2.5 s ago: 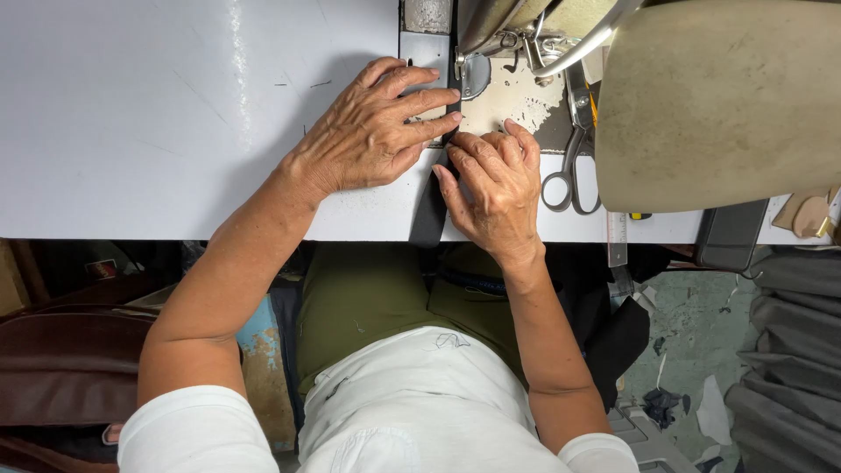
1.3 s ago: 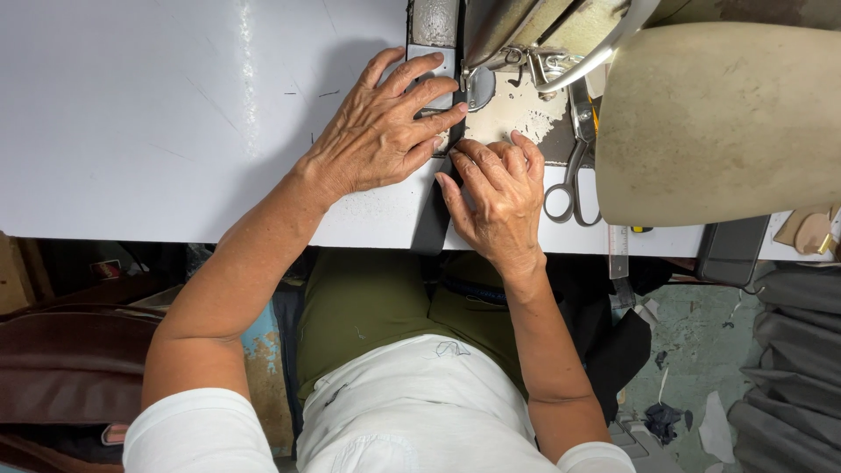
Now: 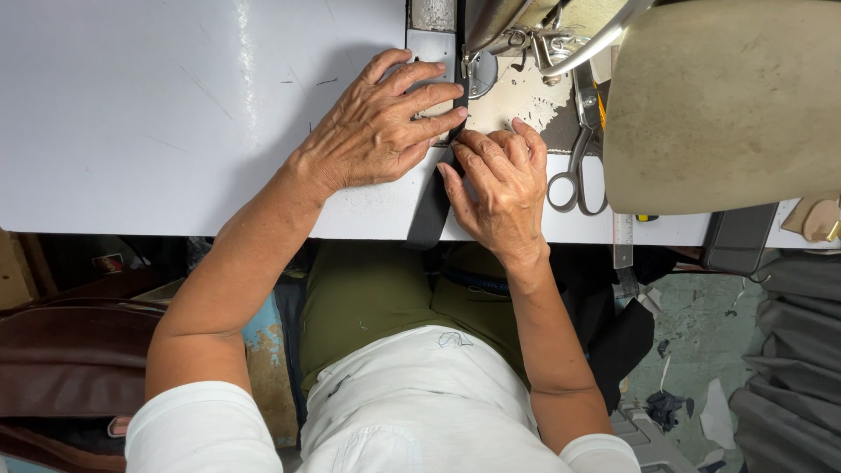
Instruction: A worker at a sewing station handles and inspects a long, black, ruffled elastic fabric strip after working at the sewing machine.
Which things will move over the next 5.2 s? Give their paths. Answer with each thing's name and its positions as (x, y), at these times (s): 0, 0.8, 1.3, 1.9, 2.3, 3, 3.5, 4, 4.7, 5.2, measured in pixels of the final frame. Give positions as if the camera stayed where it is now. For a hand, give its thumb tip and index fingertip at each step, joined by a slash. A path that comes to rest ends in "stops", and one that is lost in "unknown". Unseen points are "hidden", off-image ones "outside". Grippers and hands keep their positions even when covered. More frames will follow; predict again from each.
black fabric strip: (457, 129) (458, 124) (459, 120) (461, 122) (459, 122) (459, 123) (460, 119) (460, 109) stops
left hand: (431, 125)/(463, 113) (433, 126)/(466, 110) (436, 108)/(465, 92) (436, 113)/(465, 99) (431, 120)/(463, 113) (428, 124)/(462, 115) (431, 118)/(462, 105) (432, 99)/(463, 85) (432, 119)/(461, 112) (431, 121)/(462, 112)
right hand: (443, 160)/(454, 149) (442, 163)/(453, 151) (445, 155)/(459, 141) (446, 157)/(460, 145) (448, 156)/(461, 146) (442, 163)/(458, 152) (445, 159)/(461, 145) (446, 147)/(464, 122) (449, 152)/(465, 136) (447, 156)/(460, 139)

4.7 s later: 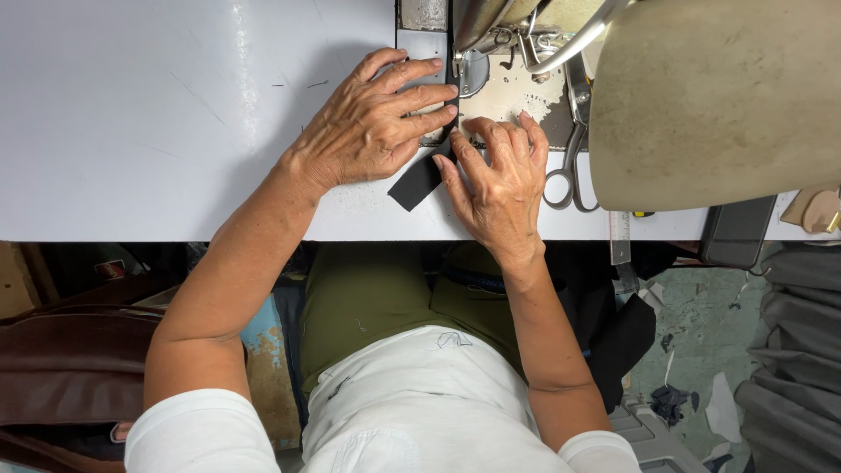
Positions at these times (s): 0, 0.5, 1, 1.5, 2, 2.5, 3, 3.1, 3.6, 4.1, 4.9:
black fabric strip: (451, 105) (450, 104) (451, 103) (450, 106) (450, 94) (452, 100) (451, 87) (451, 86) (450, 93) (452, 102) (453, 81)
left hand: (422, 119)/(451, 111) (421, 121)/(452, 111) (422, 120)/(454, 112) (420, 104)/(452, 94) (416, 112)/(452, 99) (424, 125)/(452, 113) (423, 129)/(452, 116) (423, 128)/(452, 117) (422, 119)/(451, 107) (430, 104)/(453, 84) (428, 124)/(455, 110)
right hand: (439, 152)/(455, 136) (438, 156)/(451, 139) (440, 155)/(451, 143) (437, 148)/(452, 126) (440, 153)/(450, 130) (438, 156)/(450, 141) (434, 160)/(448, 147) (433, 162)/(445, 150) (434, 157)/(449, 143) (436, 151)/(449, 130) (440, 156)/(451, 142)

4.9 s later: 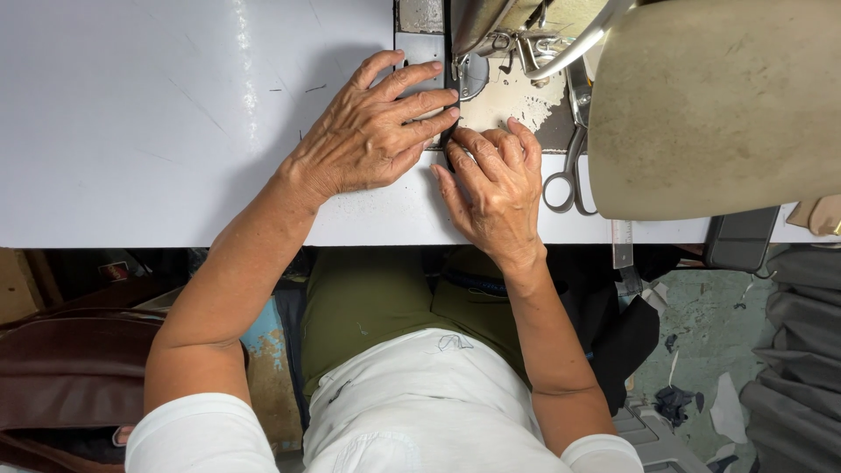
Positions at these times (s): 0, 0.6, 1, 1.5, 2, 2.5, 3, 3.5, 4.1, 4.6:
left hand: (427, 128)/(453, 115) (430, 131)/(457, 122) (428, 127)/(457, 115) (427, 108)/(455, 95) (425, 124)/(449, 115) (424, 127)/(452, 118) (424, 126)/(449, 120) (424, 130)/(451, 122) (430, 122)/(451, 109) (427, 109)/(452, 93)
right hand: (438, 161)/(450, 147) (438, 163)/(450, 158) (440, 159)/(454, 148) (438, 151)/(454, 128) (444, 155)/(453, 140) (443, 157)/(452, 142) (442, 156)/(452, 140) (442, 159)/(450, 147) (443, 152)/(451, 134) (442, 144)/(453, 117)

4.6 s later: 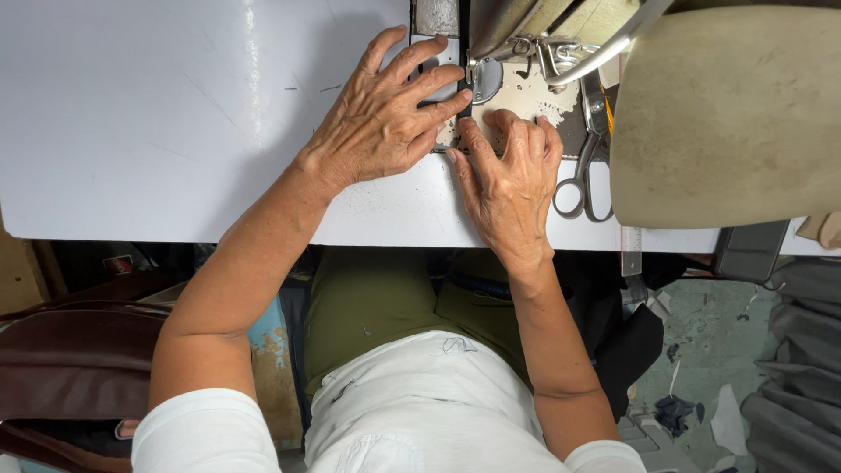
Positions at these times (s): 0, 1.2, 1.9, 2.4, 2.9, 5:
black fabric strip: (465, 76) (466, 74) (464, 69) (463, 62) (464, 49) (464, 16)
left hand: (441, 111)/(466, 96) (436, 117)/(464, 108) (436, 118)/(465, 112) (436, 116)/(459, 107) (436, 112)/(461, 96) (443, 106)/(458, 64)
right hand: (454, 146)/(466, 119) (464, 147)/(471, 131) (453, 149)/(468, 119) (451, 137)/(471, 111) (457, 128)/(473, 101) unknown

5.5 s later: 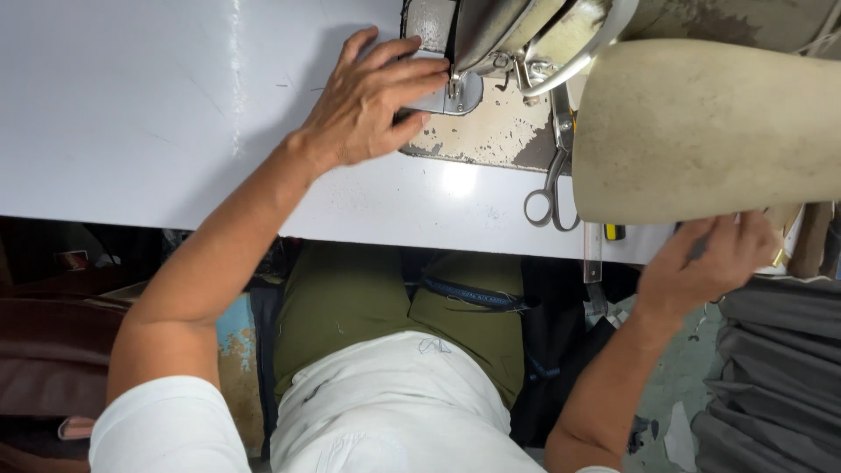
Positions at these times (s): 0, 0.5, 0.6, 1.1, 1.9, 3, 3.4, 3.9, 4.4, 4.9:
black fabric strip: (451, 37) (448, 47) (449, 52) (417, 23) (296, 53) hidden (263, 258) stops
large metal scissors: (561, 155) (559, 144) (559, 146) (502, 191) (395, 184) (455, 232) (418, 242) (411, 219) stops
left hand: (425, 105)/(444, 71) (424, 14)/(443, 6) (426, 12)/(444, 3) outside (270, 38)/(267, 31) unknown
right hand: (712, 207)/(730, 180) (546, 203)/(551, 176) (549, 205)/(552, 174) (508, 247)/(510, 225) (425, 222)/(416, 198) (473, 300)/(468, 273) (460, 283)/(441, 262) (447, 265)/(434, 241) (448, 261)/(436, 238) (437, 267)/(431, 239)

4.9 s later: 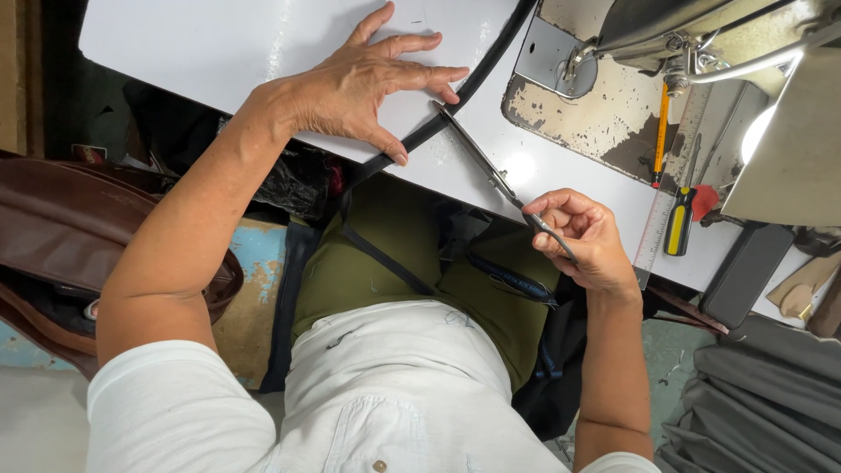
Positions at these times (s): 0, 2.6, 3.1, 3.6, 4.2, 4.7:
black fabric strip: (355, 184) (492, 98) stops
black fabric strip: (499, 47) hidden hidden (549, 80) stops
large metal scissors: (503, 188) (618, 172) stops
right hand: (535, 237)/(530, 210) (670, 317)/(683, 310) (665, 289)/(687, 286) (673, 250)/(673, 241) (711, 227)/(708, 224) (652, 299)/(647, 300)

